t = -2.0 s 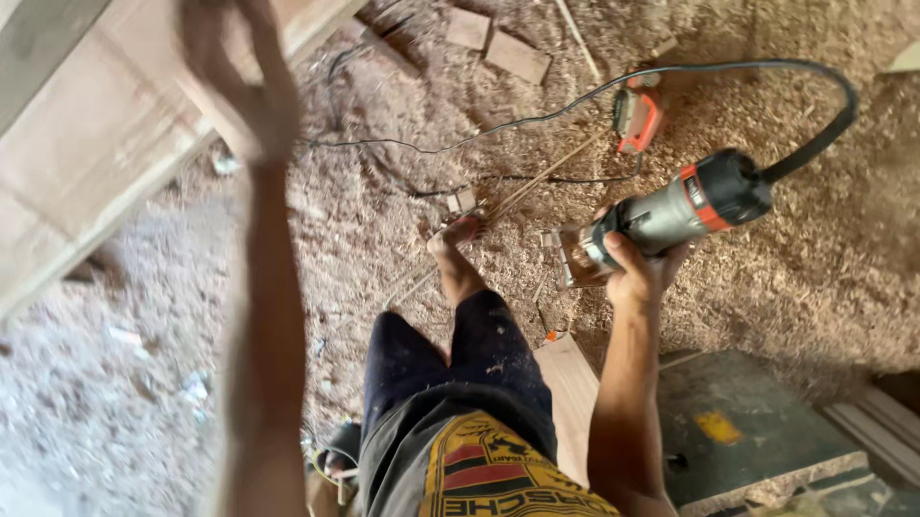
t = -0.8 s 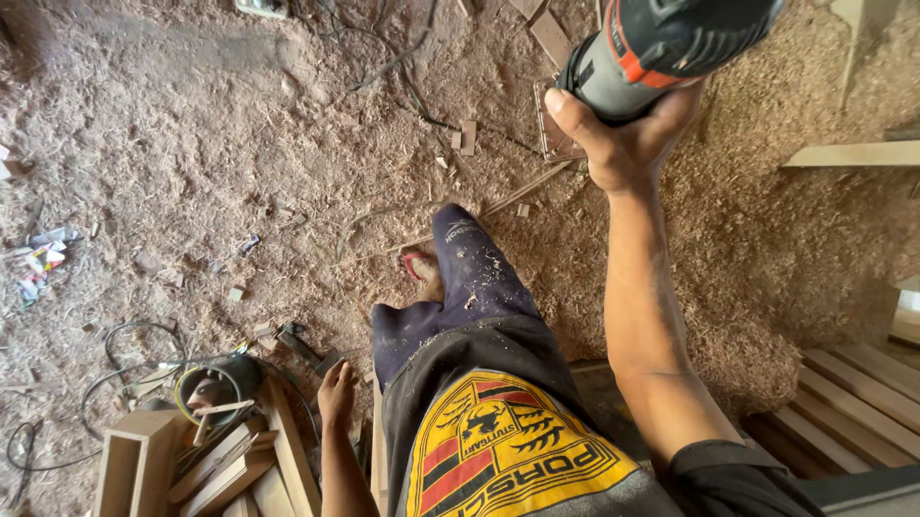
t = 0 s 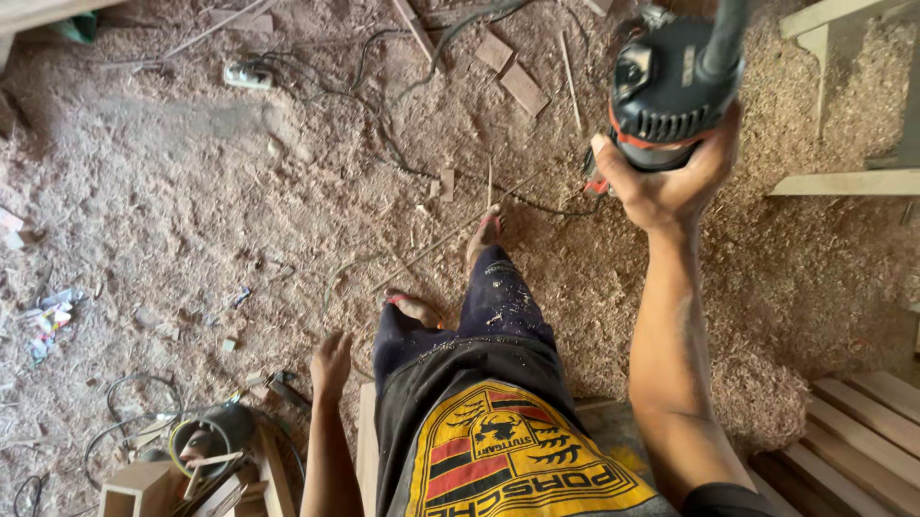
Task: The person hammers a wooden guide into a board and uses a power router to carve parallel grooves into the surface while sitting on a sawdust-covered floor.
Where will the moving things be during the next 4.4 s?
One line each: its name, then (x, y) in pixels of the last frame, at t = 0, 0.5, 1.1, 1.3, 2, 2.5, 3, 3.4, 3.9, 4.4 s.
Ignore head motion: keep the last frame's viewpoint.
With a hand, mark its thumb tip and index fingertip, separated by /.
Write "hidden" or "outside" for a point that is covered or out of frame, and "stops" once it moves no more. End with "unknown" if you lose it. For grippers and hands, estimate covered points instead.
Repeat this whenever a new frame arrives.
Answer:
gray and black trim router with orange band: (664, 108) outside outside outside outside outside outside outside outside outside
left hand: (352, 325)/(342, 322) (653, 78)/(660, 68) outside outside outside outside outside outside outside outside
right hand: (608, 139)/(693, 78) (783, 2)/outside outside outside outside outside outside outside outside outside

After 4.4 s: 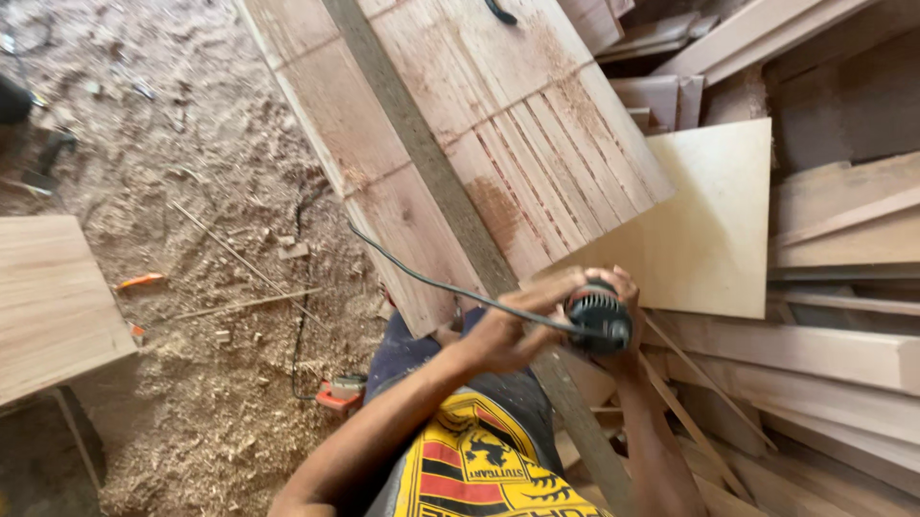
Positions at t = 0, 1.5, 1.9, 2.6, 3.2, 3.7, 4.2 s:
gray and black trim router with orange band: (595, 313) (568, 296) (563, 287) (568, 285) (559, 277) (549, 265) (540, 255)
left hand: (553, 319)/(567, 275) (507, 288)/(464, 229) stops
right hand: (570, 313)/(600, 276) (529, 312)/(544, 264) (526, 304)/(537, 259) (524, 301)/(529, 281) (519, 294)/(526, 269) (513, 280)/(518, 255) (507, 273)/(509, 247)

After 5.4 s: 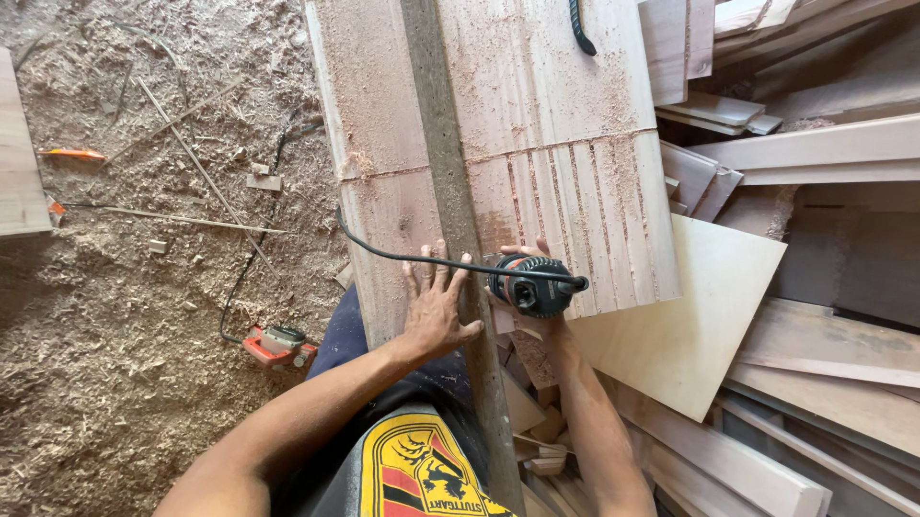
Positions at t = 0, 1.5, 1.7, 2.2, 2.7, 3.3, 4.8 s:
gray and black trim router with orange band: (529, 284) (524, 231) (523, 218) (533, 188) (542, 175) (569, 172) (559, 164)
left hand: (480, 329)/(465, 256) (484, 336)/(470, 263) (485, 336)/(471, 262) (489, 329)/(476, 263) (502, 222)/(464, 154) (507, 216)/(477, 162) (504, 210)/(483, 172)
right hand: (485, 293)/(508, 253) (485, 249)/(500, 217) (486, 239)/(503, 202) (487, 212)/(505, 175) (491, 201)/(507, 164) (507, 197)/(533, 149) (510, 191)/(535, 148)

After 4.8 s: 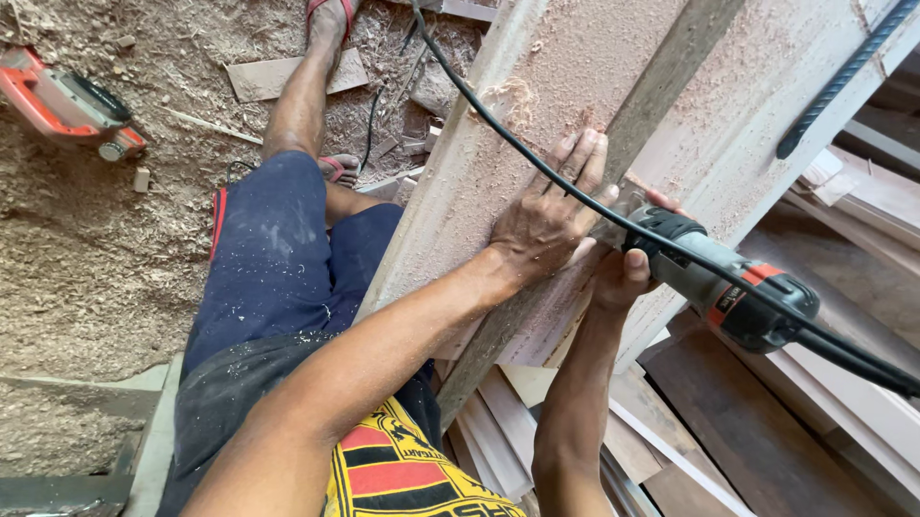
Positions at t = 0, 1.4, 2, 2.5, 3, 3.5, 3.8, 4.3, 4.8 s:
gray and black trim router with orange band: (709, 273) (719, 262) (724, 253) (730, 236) (696, 353) (735, 278) (820, 141) outside outside
left hand: (588, 235)/(612, 187) (606, 208)/(606, 190) (605, 204)/(610, 176) (579, 195)/(603, 142) (574, 107)/(612, 46) outside outside outside (740, 7)/outside
right hand: (636, 251)/(679, 209) (648, 243)/(683, 197) (653, 232)/(687, 190) (656, 232)/(700, 198) (658, 300)/(733, 317) (691, 227)/(762, 226) (773, 97)/(846, 91) outside outside

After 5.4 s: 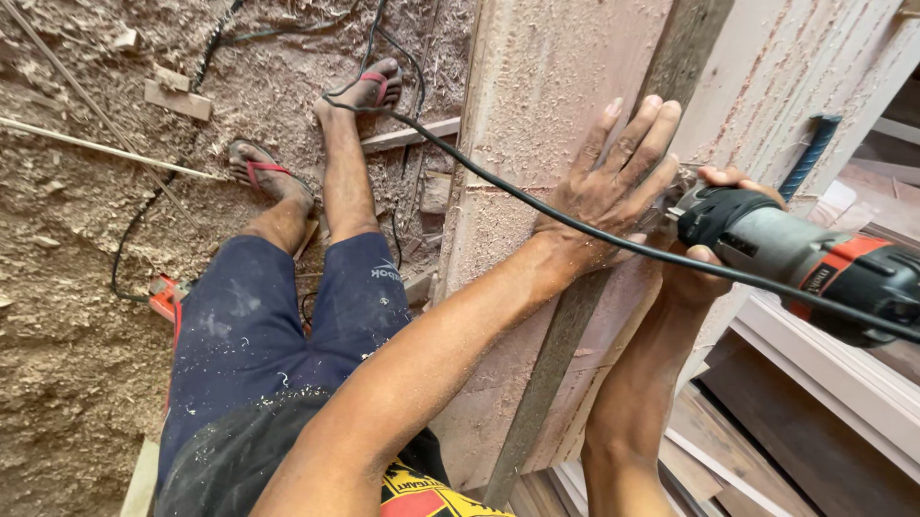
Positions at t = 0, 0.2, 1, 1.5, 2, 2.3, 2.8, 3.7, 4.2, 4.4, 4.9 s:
gray and black trim router with orange band: (783, 253) (790, 256) (787, 256) (772, 234) (779, 199) (783, 171) (794, 124) outside outside outside outside
left hand: (655, 208)/(673, 155) (645, 205)/(674, 158) (645, 186)/(666, 122) (629, 213)/(645, 118) (627, 191)/(645, 122) (631, 178)/(643, 122) (628, 173)/(640, 119) (627, 173)/(638, 111) (684, 59)/outside (689, 42)/outside (705, 10)/outside
right hand: (690, 245)/(752, 183) (690, 242)/(757, 183) (679, 247)/(744, 175) (671, 221)/(744, 163) (679, 186)/(761, 132) (682, 163)/(766, 109) (691, 126)/(767, 61) outside outside outside outside

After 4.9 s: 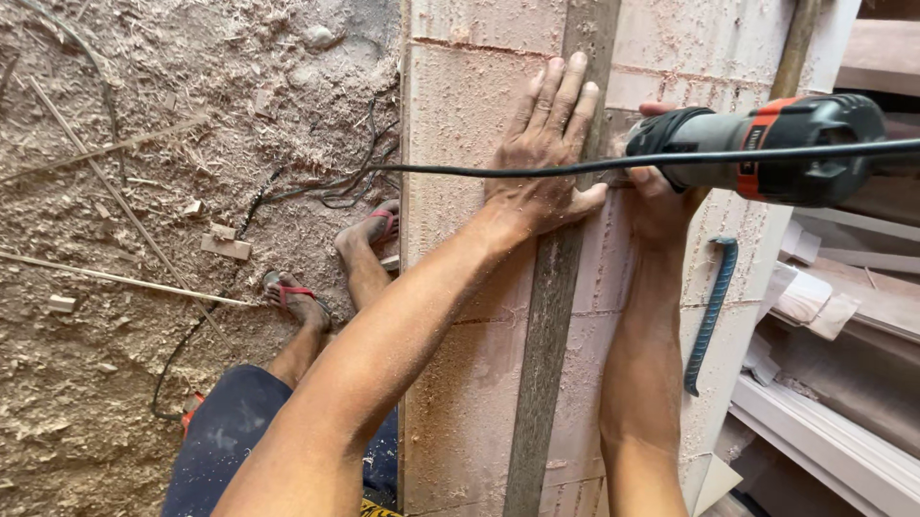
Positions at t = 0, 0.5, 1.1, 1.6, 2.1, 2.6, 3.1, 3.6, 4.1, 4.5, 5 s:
gray and black trim router with orange band: (737, 149) (755, 110) (749, 103) (756, 95) (773, 83) (783, 85) (769, 107) (768, 110) (761, 95) (761, 92) (764, 85)
left hand: (599, 183)/(589, 82) (604, 162)/(598, 95) (600, 167)/(594, 97) (600, 166)/(595, 95) (608, 162)/(603, 90) (608, 134)/(607, 26) (609, 138)/(613, 29) (614, 155)/(613, 59) (606, 126)/(619, 47) (599, 121)/(619, 52) (597, 118)/(618, 51)
right hand: (630, 156)/(659, 114) (649, 130)/(685, 80) (647, 115)/(690, 54) (647, 112)/(701, 55) (662, 107)/(703, 48) (661, 106)/(705, 41) (654, 120)/(706, 52) (646, 123)/(702, 61) (645, 111)/(701, 47) (647, 107)/(701, 42) (647, 105)/(702, 38)

